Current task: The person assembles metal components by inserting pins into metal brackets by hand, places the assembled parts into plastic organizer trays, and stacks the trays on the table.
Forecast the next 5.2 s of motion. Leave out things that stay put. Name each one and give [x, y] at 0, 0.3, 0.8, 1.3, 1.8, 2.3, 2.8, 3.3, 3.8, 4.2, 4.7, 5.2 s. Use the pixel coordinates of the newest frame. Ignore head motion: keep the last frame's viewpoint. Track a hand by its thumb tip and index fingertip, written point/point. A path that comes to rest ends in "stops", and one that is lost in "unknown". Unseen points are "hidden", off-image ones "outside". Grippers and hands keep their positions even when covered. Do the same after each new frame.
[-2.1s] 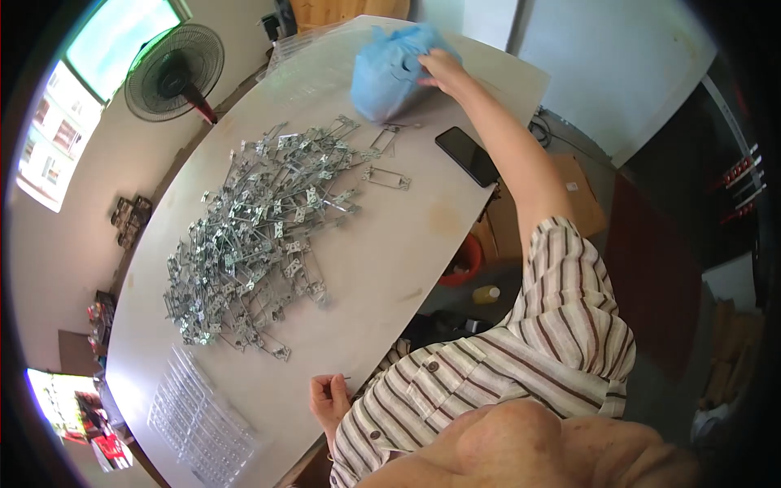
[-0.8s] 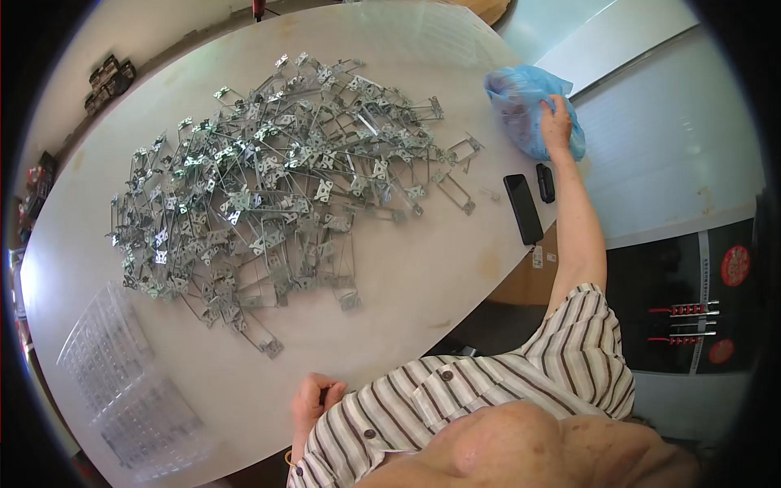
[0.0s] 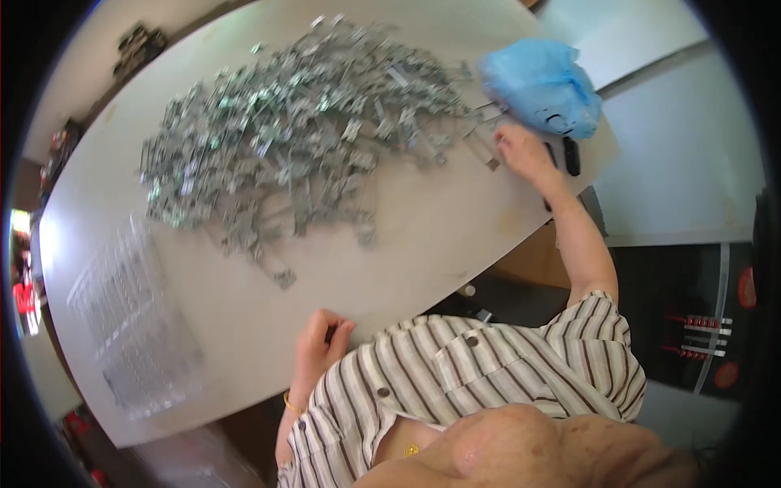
small metal pin: hidden hidden [325, 327] [263, 373] [283, 353] [302, 330] [345, 307] [324, 265] [310, 234] [302, 228] [292, 220] [281, 211]
metal wire bracket with end plates: [270, 265] [270, 265] [270, 265] [270, 265] [270, 265] [270, 265] [270, 265] [270, 265] [278, 261] [262, 251] [255, 242] [259, 254]
left hand: [349, 324]/[340, 327] [347, 320]/[338, 323] [321, 323]/[313, 330] [252, 378]/[253, 383] [271, 357]/[271, 364] [290, 330]/[287, 338] [339, 307]/[331, 308] [285, 292]/[277, 287] [280, 271]/[274, 261] [249, 268]/[256, 265] [208, 256]/[220, 243] [222, 263]/[232, 251]
right hand: [503, 144]/[501, 136] [489, 124]/[489, 113] [403, 286]/[384, 248] [331, 351]/[294, 311] [371, 304]/[345, 262] [451, 192]/[452, 173] [391, 281]/[388, 265] [338, 270]/[337, 265] [318, 243]/[316, 237] [299, 213]/[299, 210] [287, 199]/[286, 200] [289, 225]/[289, 216]

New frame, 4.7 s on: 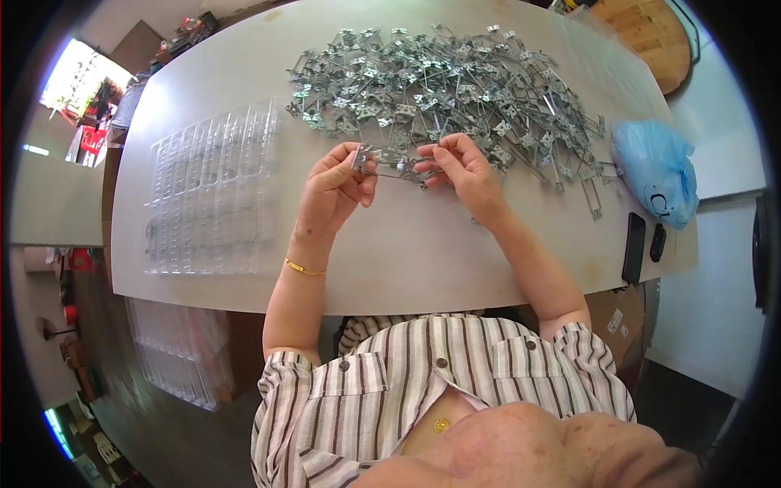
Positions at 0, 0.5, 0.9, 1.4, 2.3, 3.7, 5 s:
small metal pin: [437, 166] [433, 154] [449, 150] [440, 162] hidden [439, 167] [437, 172]
metal wire bracket with end plates: [393, 168] [391, 180] [411, 181] [404, 195] [389, 212] [397, 198] [398, 213]
metal wire bracket with end plates: [397, 156] [404, 165] [421, 194] hidden hidden [402, 180] [405, 194]
left hand: [350, 154]/[366, 150] [357, 167]/[373, 162] [383, 185]/[398, 175] [409, 204]/[417, 195] [404, 198]/[413, 200] [397, 191]/[400, 165] [411, 199]/[407, 164]
right hand: [438, 149]/[435, 150] [434, 167]/[436, 161] [451, 156]/[452, 150] [442, 171]/[444, 164] [445, 188]/[448, 177] [439, 176]/[441, 169] [439, 187]/[443, 175]

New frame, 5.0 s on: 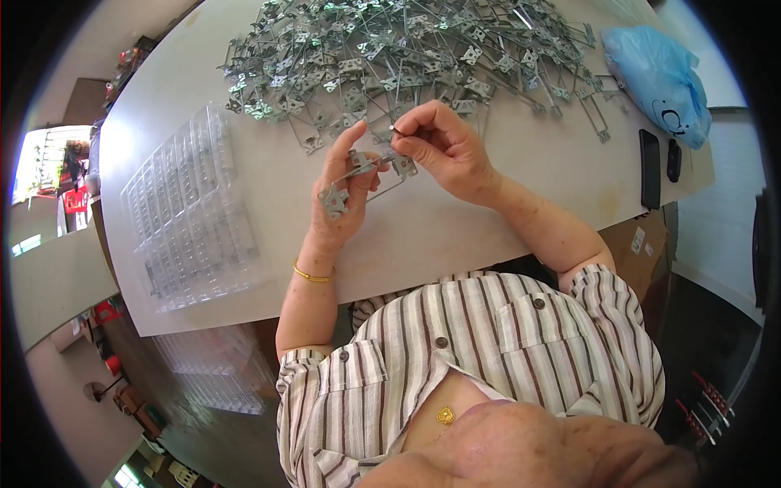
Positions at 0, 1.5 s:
small metal pin: [395, 131] [413, 107]
metal wire bracket with end plates: [369, 183] [379, 161]
metal wire bracket with end plates: [366, 163] [328, 139]
left hand: [375, 168]/[361, 128] [311, 159]/[319, 122]
right hand: [402, 148]/[404, 132] [413, 126]/[418, 111]

